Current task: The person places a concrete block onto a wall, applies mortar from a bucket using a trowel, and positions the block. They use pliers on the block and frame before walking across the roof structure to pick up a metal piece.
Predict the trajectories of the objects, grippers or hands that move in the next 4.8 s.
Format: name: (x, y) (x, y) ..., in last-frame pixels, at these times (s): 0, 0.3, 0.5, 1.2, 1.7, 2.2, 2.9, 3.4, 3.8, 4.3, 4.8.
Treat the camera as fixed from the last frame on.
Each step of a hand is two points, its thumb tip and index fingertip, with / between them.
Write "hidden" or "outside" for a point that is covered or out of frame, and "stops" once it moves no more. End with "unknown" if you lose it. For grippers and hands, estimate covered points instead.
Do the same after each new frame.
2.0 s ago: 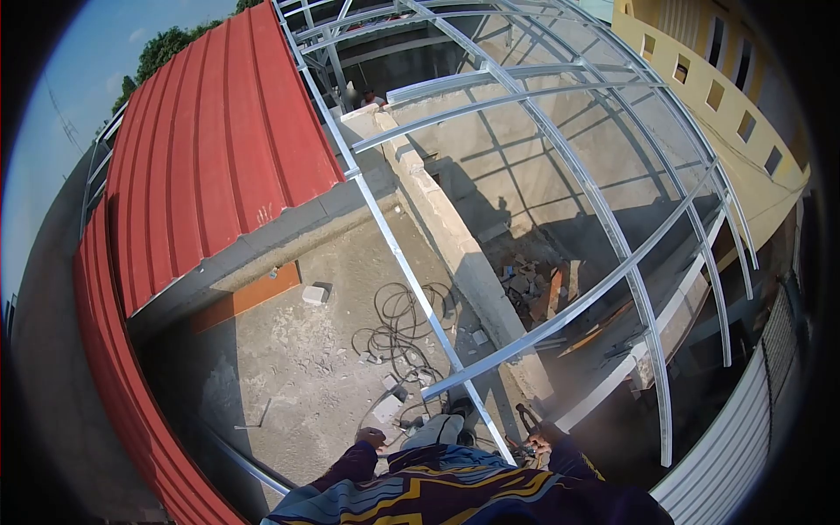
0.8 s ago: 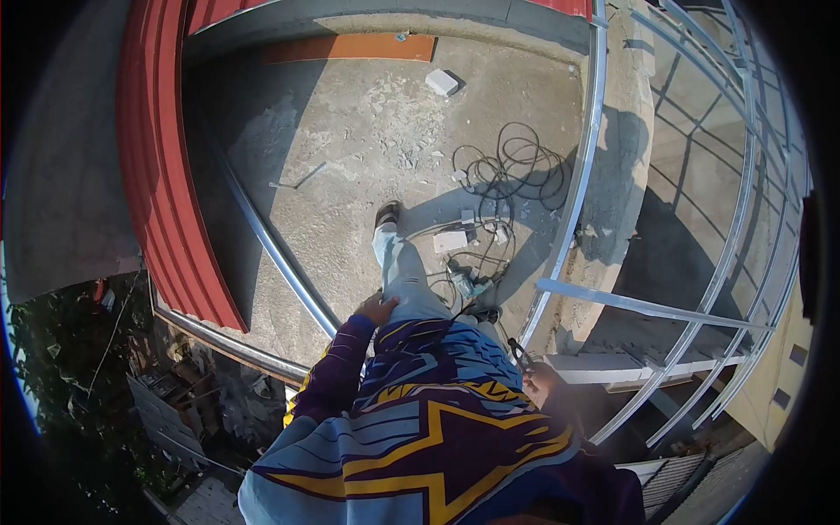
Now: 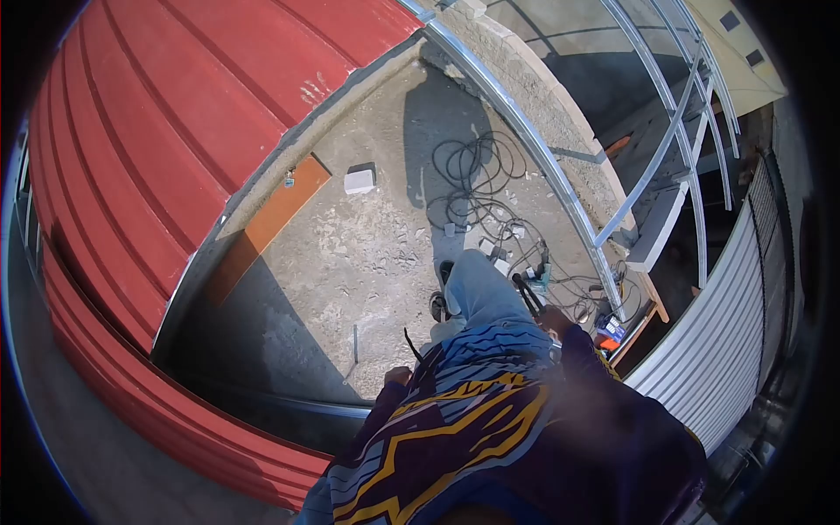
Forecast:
dark long-handled pliers: (526, 293) (509, 295) (497, 254) (412, 372) (431, 349) (446, 329) (441, 328) (434, 339) (438, 343) (438, 376) (443, 365)
left hand: (411, 372)/(406, 371) (341, 298)/(339, 288) (318, 260)/(318, 251) (333, 193)/(336, 185) (323, 240)/(324, 238) (342, 232)/(341, 233) (350, 229)/(350, 229) (344, 246)/(349, 237) (361, 241)/(366, 232) (387, 248)/(390, 244) (441, 236)/(446, 233)
right hand: (535, 319)/(535, 318) (512, 313)/(513, 306) (489, 280)/(485, 277) (412, 358)/(411, 359) (411, 352)/(415, 354) (425, 351)/(429, 349) (428, 327)/(425, 329) (423, 330)/(421, 333) (419, 355)/(417, 359) (423, 379)/(419, 384) (426, 371)/(421, 375)

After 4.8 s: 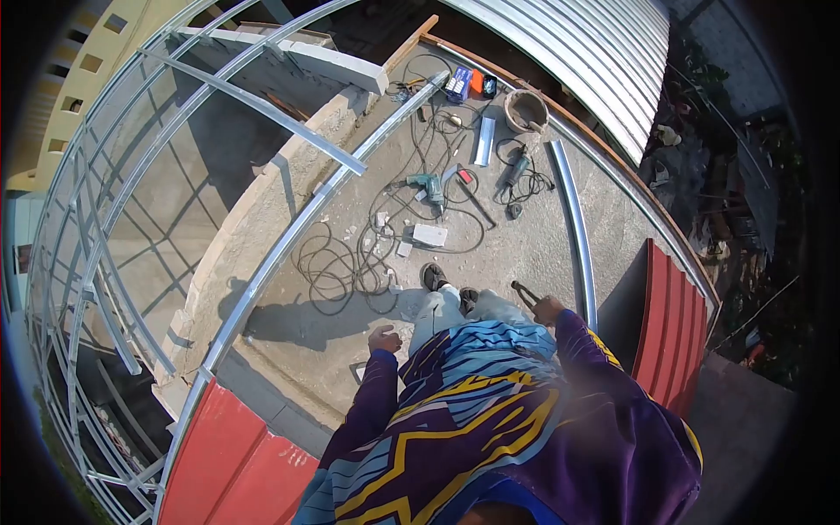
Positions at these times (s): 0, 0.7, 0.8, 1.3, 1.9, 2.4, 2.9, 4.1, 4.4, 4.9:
dark long-handled pliers: (525, 295) (534, 231) (538, 222) (567, 201) (558, 212) (564, 222) (562, 232) (564, 247) (564, 237) (525, 211)
left hand: (395, 335)/(392, 327) (396, 297)/(393, 294) (404, 292)/(401, 290) (490, 244)/(479, 242) (465, 272)/(457, 270) (466, 294)/(464, 292) (447, 276)/(440, 270) (443, 262)/(437, 260) (450, 287)/(448, 288) (519, 313)/(484, 304)
right hand: (532, 313)/(537, 316) (540, 246)/(543, 247) (549, 236)/(553, 235) (573, 207)/(574, 211) (565, 230)/(566, 229) (574, 241)/(576, 239) (572, 249)/(574, 247) (567, 260)/(570, 265) (569, 255)/(574, 255) (532, 216)/(534, 218)

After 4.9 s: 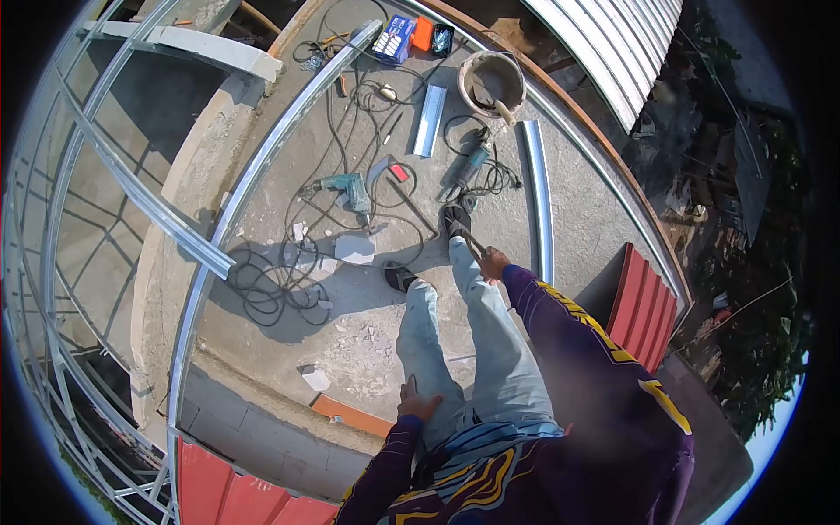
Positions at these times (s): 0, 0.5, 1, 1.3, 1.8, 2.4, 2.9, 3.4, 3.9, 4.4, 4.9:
dark long-handled pliers: (472, 244) (423, 192) (429, 206) stops
left hand: (442, 397)/(407, 375) (476, 384)/(434, 372) (457, 382)/(414, 359) (407, 367)/(385, 346) (377, 351)/(371, 349) (448, 359)/(442, 352) (438, 373)/(438, 360) (446, 399)/(444, 394) (455, 416)/(449, 407) (451, 399)/(445, 391) (431, 407)/(427, 401)
right hand: (480, 258)/(483, 259) (423, 205)/(424, 206) (444, 274)/(445, 265) (512, 300)/(516, 289) (509, 363)/(512, 353) (584, 351)/(582, 342) (574, 362)/(570, 359) (581, 336)/(576, 334) (579, 340)/(575, 330) (580, 338)/(576, 332) (526, 315)/(522, 310)

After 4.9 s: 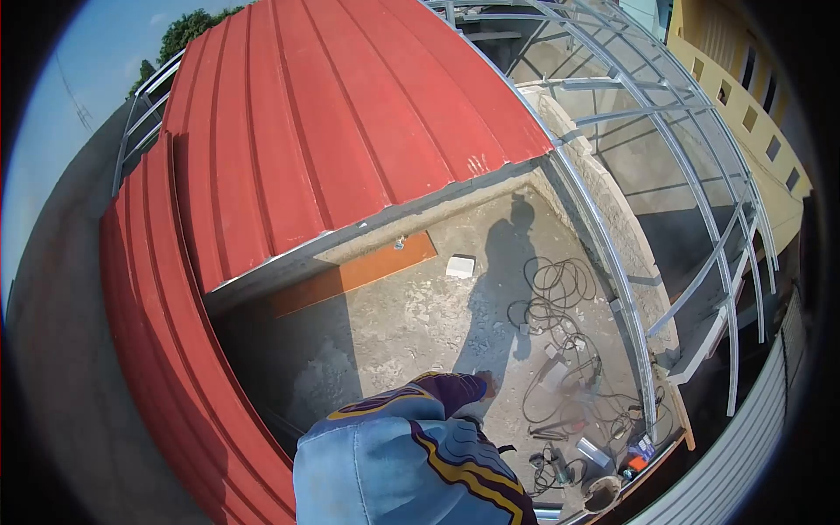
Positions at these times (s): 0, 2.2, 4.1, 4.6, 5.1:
left hand: (489, 393)/(491, 391) (475, 407)/(476, 407) unknown
right hand: (536, 484)/(534, 482) outside (446, 519)/(448, 514) outside outside/(481, 524)

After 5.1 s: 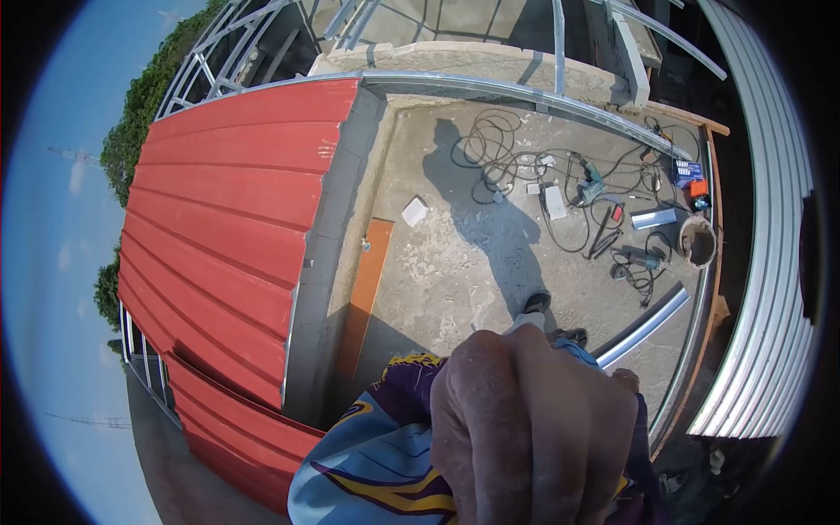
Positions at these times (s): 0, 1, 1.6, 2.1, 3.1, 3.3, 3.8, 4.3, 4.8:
left hand: outside (555, 251)/(554, 235) (492, 321)/(487, 327) (512, 293)/(507, 293) (512, 304)/(507, 304) stops
right hand: (613, 374)/(613, 368) (617, 354)/(619, 348) (631, 342)/(630, 338) (640, 325)/(640, 322) (631, 346)/(630, 343) stops

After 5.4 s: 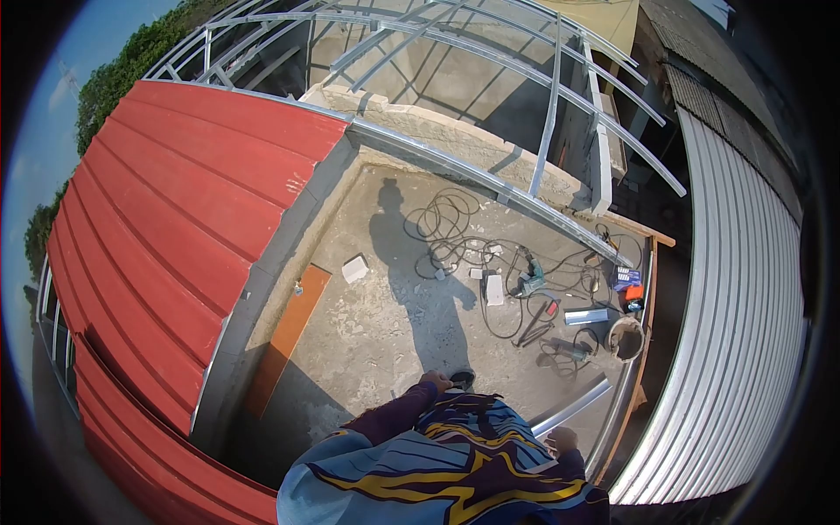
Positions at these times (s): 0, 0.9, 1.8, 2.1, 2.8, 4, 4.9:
left hand: (453, 384)/(447, 384) (452, 386)/(447, 386) (441, 389)/(432, 389) (440, 392)/(430, 392) (444, 389)/(438, 388) (443, 382)/(438, 383) (444, 381)/(440, 381)
right hand: (555, 430)/(554, 427) (555, 425)/(553, 422) (559, 406)/(556, 399) (550, 414)/(549, 409) (541, 429)/(543, 423) (539, 428)/(541, 426) (533, 432)/(534, 429)

